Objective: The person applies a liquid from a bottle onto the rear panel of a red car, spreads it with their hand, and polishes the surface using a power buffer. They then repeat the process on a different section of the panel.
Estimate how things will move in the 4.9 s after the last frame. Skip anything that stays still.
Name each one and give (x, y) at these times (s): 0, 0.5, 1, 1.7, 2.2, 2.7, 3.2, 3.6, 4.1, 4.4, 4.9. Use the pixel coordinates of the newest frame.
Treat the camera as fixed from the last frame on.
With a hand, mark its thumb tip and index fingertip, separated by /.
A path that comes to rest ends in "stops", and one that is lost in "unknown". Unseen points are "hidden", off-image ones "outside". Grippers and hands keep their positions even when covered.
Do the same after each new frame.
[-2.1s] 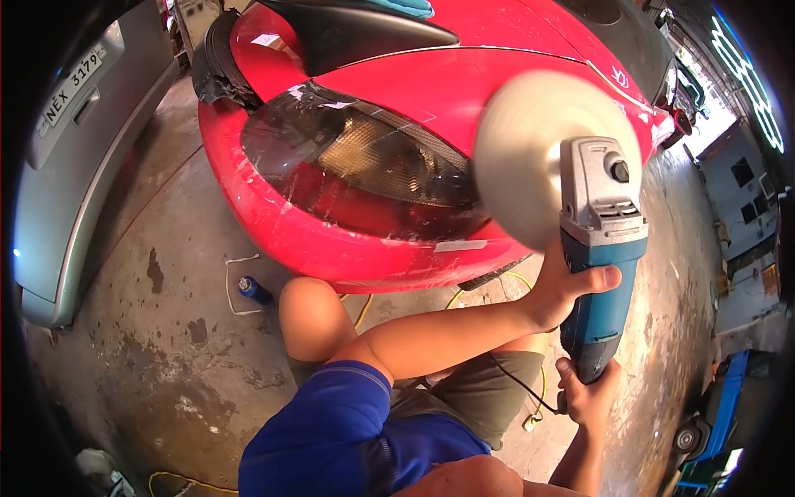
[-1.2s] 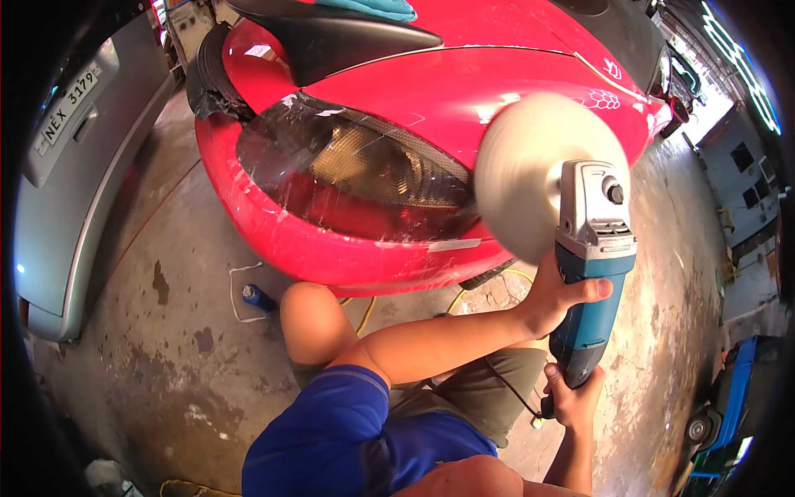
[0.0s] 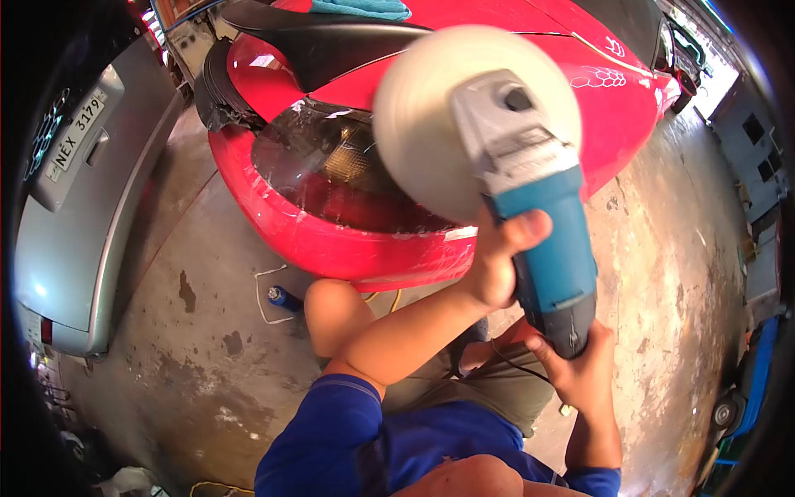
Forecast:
teal power buffer with foam pad: (522, 162) (592, 235) (502, 187) (504, 243) (453, 238) (387, 207) (481, 274) (407, 233) (395, 215) (344, 201) (377, 207)
left hand: (534, 213)/(566, 198) (619, 280)/(617, 248) (518, 240)/(548, 220) (535, 309)/(533, 259) (482, 302)/(491, 255) (413, 266)/(409, 217) (509, 336)/(474, 269) (464, 298)/(407, 207) (430, 287)/(396, 208) (326, 236)/(358, 198) (379, 261)/(387, 207)
right hand: (529, 337)/(554, 322) (552, 374)/(562, 373) (509, 356)/(529, 332) (474, 392)/(481, 380) (436, 397)/(444, 375) (394, 376)/(400, 348) (414, 401)/(413, 379) (389, 373)/(402, 331) (374, 390)/(378, 346) (356, 382)/(364, 323) (369, 386)/(374, 342)

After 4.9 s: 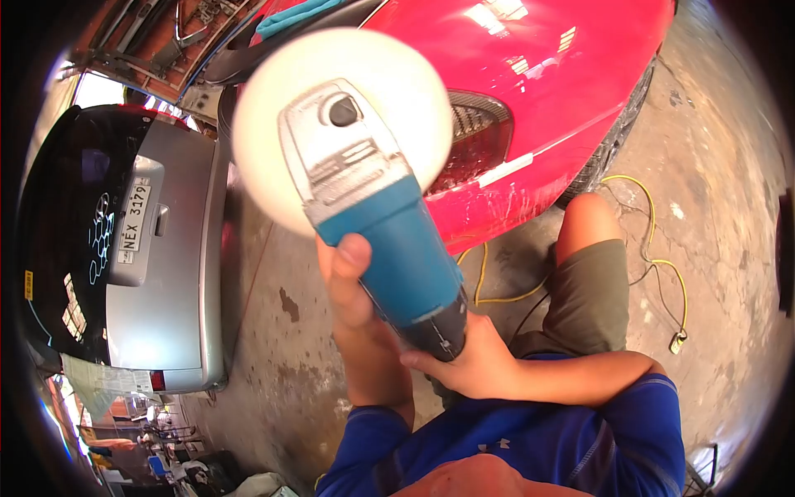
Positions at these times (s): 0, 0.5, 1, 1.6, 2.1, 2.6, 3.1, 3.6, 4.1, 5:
teal power buffer with foam pad: (358, 184) (311, 186) (391, 188) (409, 185) (342, 183) (309, 191) (392, 180) (449, 164) (341, 161) (347, 161)
left hand: (339, 241)/(376, 179) (282, 228)/(331, 174) (398, 248)/(405, 185) (446, 242)/(391, 160) (328, 225)/(351, 175) (287, 221)/(316, 171) (410, 235)/(417, 172) (521, 218)/(443, 138) (347, 195)/(343, 152) (335, 190)/(357, 144)
right hand: (406, 359)/(411, 314) (369, 345)/(381, 285) (413, 362)/(417, 321) (413, 359)/(415, 315) (379, 344)/(385, 292) (360, 336)/(374, 293) (413, 350)/(421, 305) (433, 347)/(436, 305) (376, 336)/(376, 294) (384, 335)/(392, 293)

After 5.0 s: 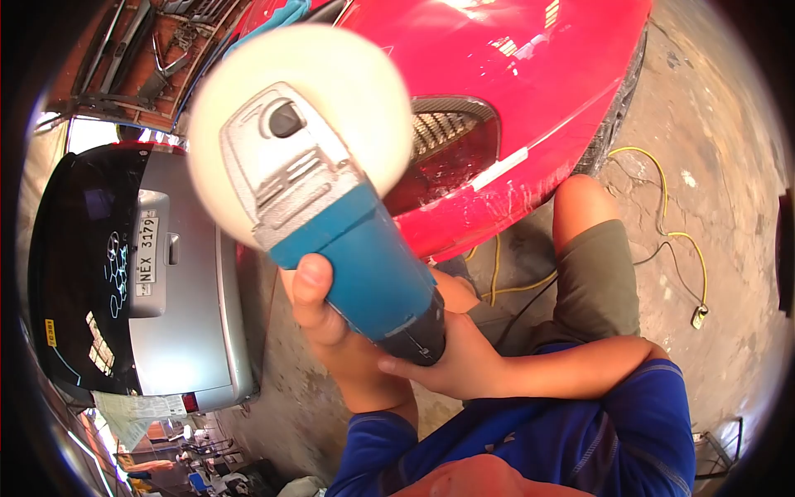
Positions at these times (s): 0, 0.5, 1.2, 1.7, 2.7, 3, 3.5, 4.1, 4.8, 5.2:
teal power buffer with foam pad: (318, 201) (429, 181) (313, 200) (277, 207) (469, 201) (520, 210) (353, 198) (494, 195) (392, 171) (337, 185)
left hand: (297, 254)/(326, 181) (446, 249)/(445, 169) (297, 254)/(318, 187) (256, 254)/(288, 189) (510, 281)/(462, 177) (571, 282)/(516, 194) (376, 265)/(360, 180) (563, 277)/(494, 177) (413, 238)/(388, 147) (321, 240)/(348, 167)
right hand: (382, 363)/(389, 318) (443, 371)/(445, 331) (377, 363)/(383, 309) (354, 354)/(365, 305) (460, 373)/(465, 341) (481, 368)/(486, 333) (424, 369)/(421, 300) (476, 360)/(482, 328) (423, 372)/(429, 312) (393, 367)/(398, 304)

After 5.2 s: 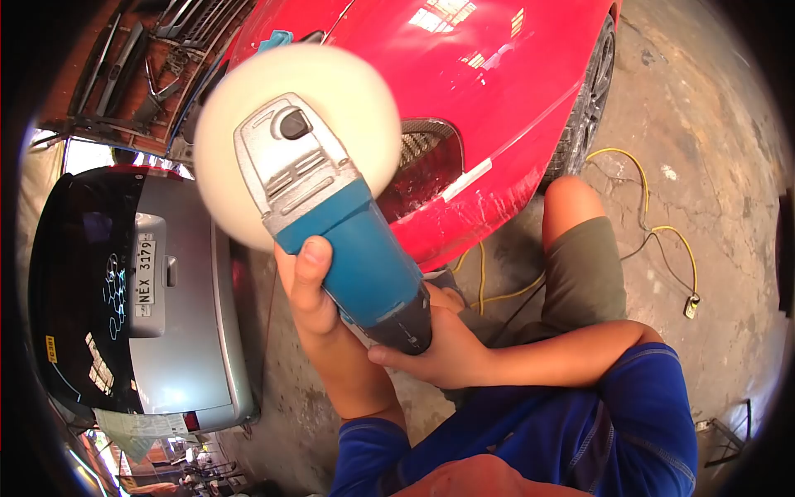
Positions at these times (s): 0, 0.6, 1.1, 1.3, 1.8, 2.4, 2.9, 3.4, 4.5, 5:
teal power buffer with foam pad: (317, 201) (279, 223) (327, 202) (428, 193) (408, 172) (287, 216) (430, 187) (351, 188) (283, 224) (373, 234)
left hand: (302, 244)/(326, 187) (253, 257)/(286, 205) (312, 253)/(348, 193) (459, 247)/(423, 171) (438, 221)/(398, 159) (266, 247)/(322, 195) (433, 259)/(453, 194) (348, 258)/(388, 198) (256, 305)/(304, 234) (389, 313)/(386, 241)
right hand: (371, 357)/(375, 303) (348, 357)/(359, 313) (395, 359)/(400, 312) (441, 354)/(446, 326) (455, 343)/(469, 303) (407, 363)/(396, 253) (477, 288)/(477, 224) (416, 275)/(409, 217) (320, 369)/(341, 232) (406, 385)/(431, 259)

